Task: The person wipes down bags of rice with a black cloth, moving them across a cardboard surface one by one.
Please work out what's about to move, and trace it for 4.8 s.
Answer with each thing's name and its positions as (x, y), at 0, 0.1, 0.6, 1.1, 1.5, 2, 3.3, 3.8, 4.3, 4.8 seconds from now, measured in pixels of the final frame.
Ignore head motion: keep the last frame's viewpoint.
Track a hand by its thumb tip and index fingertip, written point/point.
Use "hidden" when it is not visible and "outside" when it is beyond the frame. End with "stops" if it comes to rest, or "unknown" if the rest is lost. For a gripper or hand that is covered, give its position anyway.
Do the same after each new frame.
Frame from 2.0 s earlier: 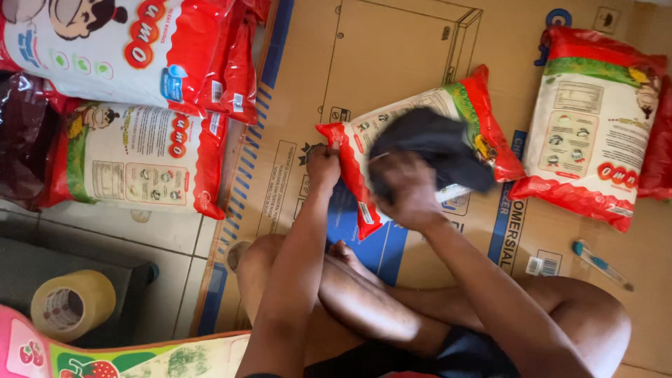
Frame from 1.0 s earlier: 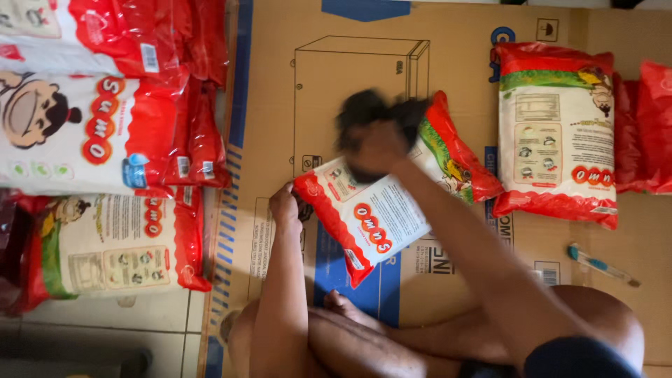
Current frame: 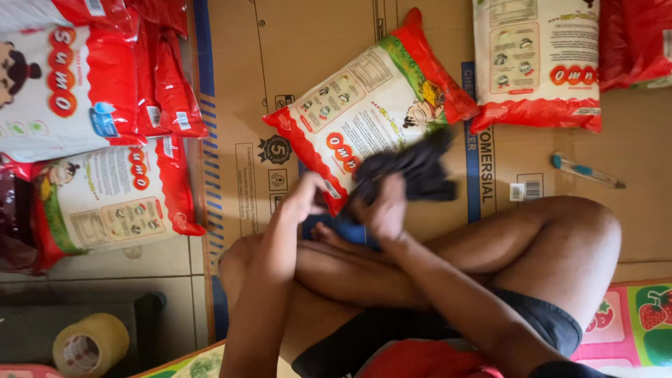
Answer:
black cloth: (404, 173) (380, 192) (470, 128) (424, 165) (398, 107) (344, 115) (391, 160) (437, 67) (354, 155) (464, 184)
red and white Sumo rice bag: (370, 118) (369, 116) (366, 117) (369, 120) (361, 111) (367, 112) (364, 110) (363, 86) (369, 83) (365, 87)
left hand: (329, 187)/(331, 188) (344, 209)/(345, 206) (350, 219)/(342, 210) (339, 163)/(323, 169) (319, 148)/(310, 154) (304, 160)/(309, 157) (322, 147)/(310, 153) (322, 169)/(309, 187) (324, 175)/(323, 170) (335, 181)/(326, 167)
right hand: (368, 203)/(382, 179) (353, 220)/(360, 194) (427, 136)/(455, 117) (423, 156)/(432, 142) (367, 155)/(379, 112) (313, 164)/(300, 117) (405, 142)/(419, 131) (448, 66)/(458, 50) (340, 203)/(329, 181) (452, 190)/(472, 188)

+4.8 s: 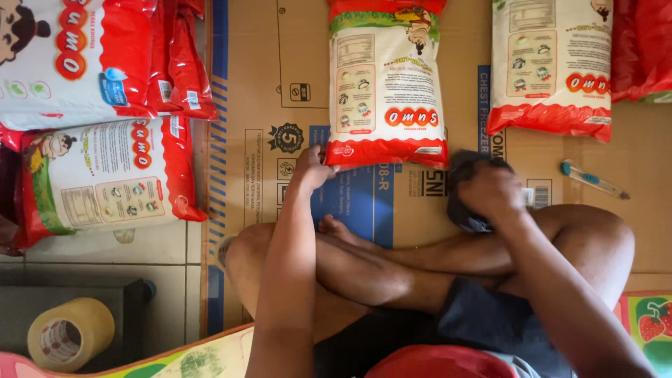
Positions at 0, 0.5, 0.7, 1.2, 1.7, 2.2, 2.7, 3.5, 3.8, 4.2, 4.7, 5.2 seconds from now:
black cloth: (472, 187) (377, 147) (444, 157) (432, 161) (464, 146) (444, 115) (475, 123) (426, 115) (430, 43) (431, 94) (443, 138) (355, 103)
red and white Sumo rice bag: (385, 79) (388, 79) (386, 81) (391, 78) (387, 76) (384, 77) (390, 76) (411, 49) (411, 49) (411, 49) (387, 73) (386, 76)
left hand: (343, 175)/(334, 160) (336, 172)/(332, 160) (342, 177)/(329, 162) (344, 177)/(332, 159) (335, 167)/(329, 162) (335, 168)/(333, 168) (332, 167)/(330, 166) (378, 118)/(358, 84) (384, 118)/(359, 88) (384, 119)/(360, 86) (332, 153)/(337, 150) (333, 159)/(336, 162)
right hand: (460, 192)/(479, 192) (354, 185)/(344, 175) (420, 189)/(427, 188) (420, 196)/(417, 177) (481, 153)/(484, 121) (439, 100)/(435, 87) (461, 105)/(461, 84) (398, 105)/(419, 67) (407, 10)/outside (418, 76)/(432, 60) (441, 177)/(435, 125) (322, 105)/(317, 82)

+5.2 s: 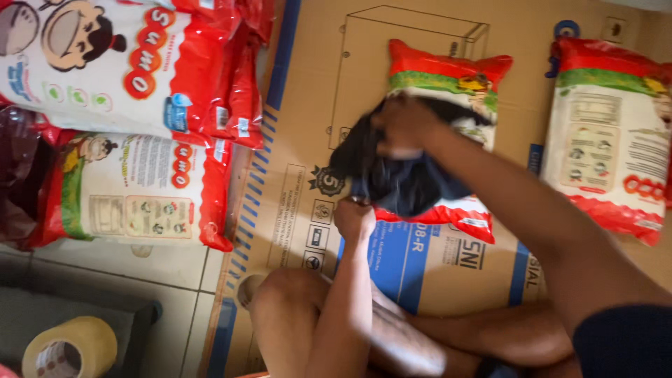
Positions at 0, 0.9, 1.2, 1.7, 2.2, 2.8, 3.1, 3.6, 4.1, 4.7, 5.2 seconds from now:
black cloth: (404, 160) (426, 209) (504, 225) (415, 217) (423, 230) (532, 263) (511, 211) (444, 146) (472, 82) (458, 231) (454, 192)
left hand: (366, 205)/(368, 208) (346, 203)/(338, 210) (367, 221)/(357, 222) (352, 218)/(352, 214) (357, 222)/(357, 219) (367, 221)/(358, 215) (394, 200)/(372, 177) (381, 206)/(379, 180) (394, 209)/(378, 190) (399, 208)/(378, 186) (385, 204)/(381, 185)
right hand: (372, 156)/(369, 131) (415, 251)/(404, 236) (505, 238)/(512, 216) (378, 252)/(360, 228) (388, 255)/(375, 221) (512, 259)/(513, 241) (468, 254)/(496, 214) (397, 149)/(414, 108) (459, 57)/(483, 47) (467, 237)/(489, 218) (425, 186)/(444, 140)

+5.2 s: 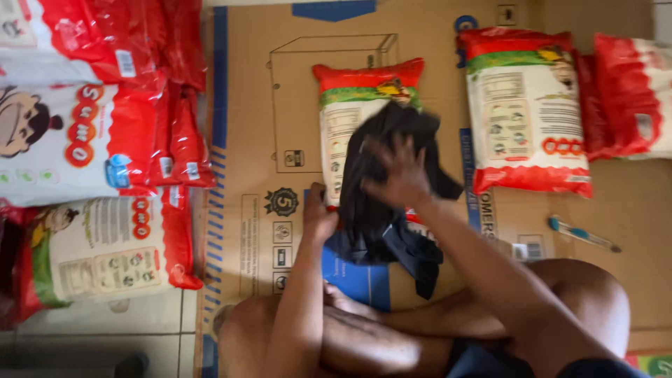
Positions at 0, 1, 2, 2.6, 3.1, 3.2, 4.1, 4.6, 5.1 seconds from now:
black cloth: (391, 189) (372, 143) (364, 126) (395, 201) (370, 193) (364, 181) (430, 244) (436, 219) (383, 152)
red and white Sumo rice bag: (374, 147) (376, 142) (378, 145) (371, 143) (373, 143) (374, 141) (391, 156) (405, 166) (410, 174)
left hand: (338, 214)/(330, 197) (336, 217)/(330, 189) (340, 216)/(331, 193) (327, 227)/(327, 213) (314, 233)/(324, 219) (312, 232)/(324, 220) (369, 224)/(353, 197) (379, 206)/(362, 206) (365, 215)/(359, 208)
right hand: (365, 190)/(370, 146) (372, 131)/(374, 102) (331, 113)/(343, 82) (396, 226)/(398, 185) (350, 228)/(335, 189) (346, 228)/(326, 193) (452, 250)/(452, 227) (399, 230)/(406, 186) (342, 153)/(338, 117)

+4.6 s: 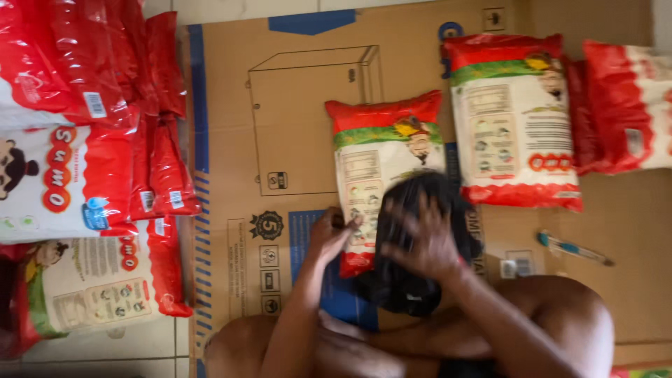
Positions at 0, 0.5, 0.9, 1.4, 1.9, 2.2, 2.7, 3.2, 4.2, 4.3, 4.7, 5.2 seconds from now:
black cloth: (418, 242) (366, 169) (374, 157) (404, 187) (398, 203) (376, 160) (368, 158) (402, 233) (367, 198) (381, 218) (397, 235) (361, 154)
left hand: (363, 226)/(348, 223) (351, 232)/(346, 224) (354, 230)/(346, 225) (351, 226)/(346, 223) (349, 227)/(345, 222) (348, 228)/(345, 221) (353, 227)/(347, 220) (353, 226)/(345, 221) (345, 226)/(343, 223) (343, 225)/(342, 226) (358, 225)/(349, 224) (348, 231)/(348, 223)
right hand: (381, 252)/(388, 208) (324, 172)/(319, 135) (363, 131)/(380, 102) (417, 192)/(439, 170) (388, 187)/(426, 152) (359, 139)/(374, 111) (363, 134)/(381, 108) (419, 270)/(440, 226) (360, 229)/(352, 193) (382, 254)/(378, 213) (389, 276)/(398, 233) (339, 137)/(351, 109)

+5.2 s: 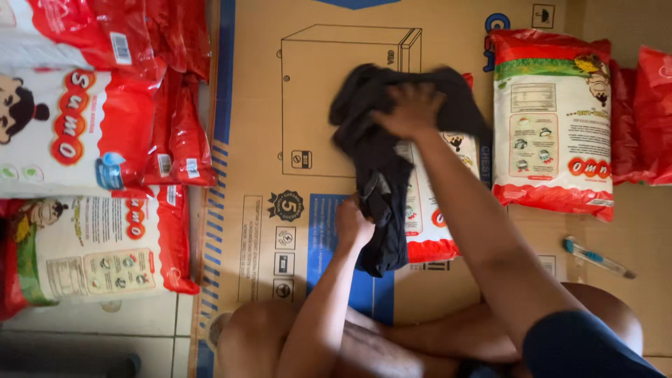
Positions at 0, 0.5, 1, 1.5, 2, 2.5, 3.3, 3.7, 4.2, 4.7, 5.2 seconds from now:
black cloth: (391, 142) (407, 128) (427, 179) (420, 226) (386, 150) (383, 243) (408, 172) (382, 186) (360, 233) (375, 233) (374, 184)
red and white Sumo rice bag: (420, 168) (435, 176) (427, 181) (425, 181) (420, 174) (418, 179) stops
left hand: (369, 220)/(369, 212) (367, 217)/(369, 213) (362, 217)/(367, 214) (369, 213)/(362, 211) (358, 219)/(358, 212) (326, 220)/(326, 209) (366, 228)/(360, 231) (356, 252)/(344, 251) (310, 200)/(301, 202) (320, 188)/(308, 191) (316, 197)/(308, 201)
right hand: (372, 121)/(386, 94) (416, 100)/(436, 84) (450, 209)/(444, 197) (413, 238)/(444, 193) (362, 112)/(384, 91) (390, 276)/(379, 239) (408, 138)/(436, 103) (369, 214)/(367, 195) (363, 260)/(356, 232) (386, 282)/(372, 257) (357, 178)/(358, 148)

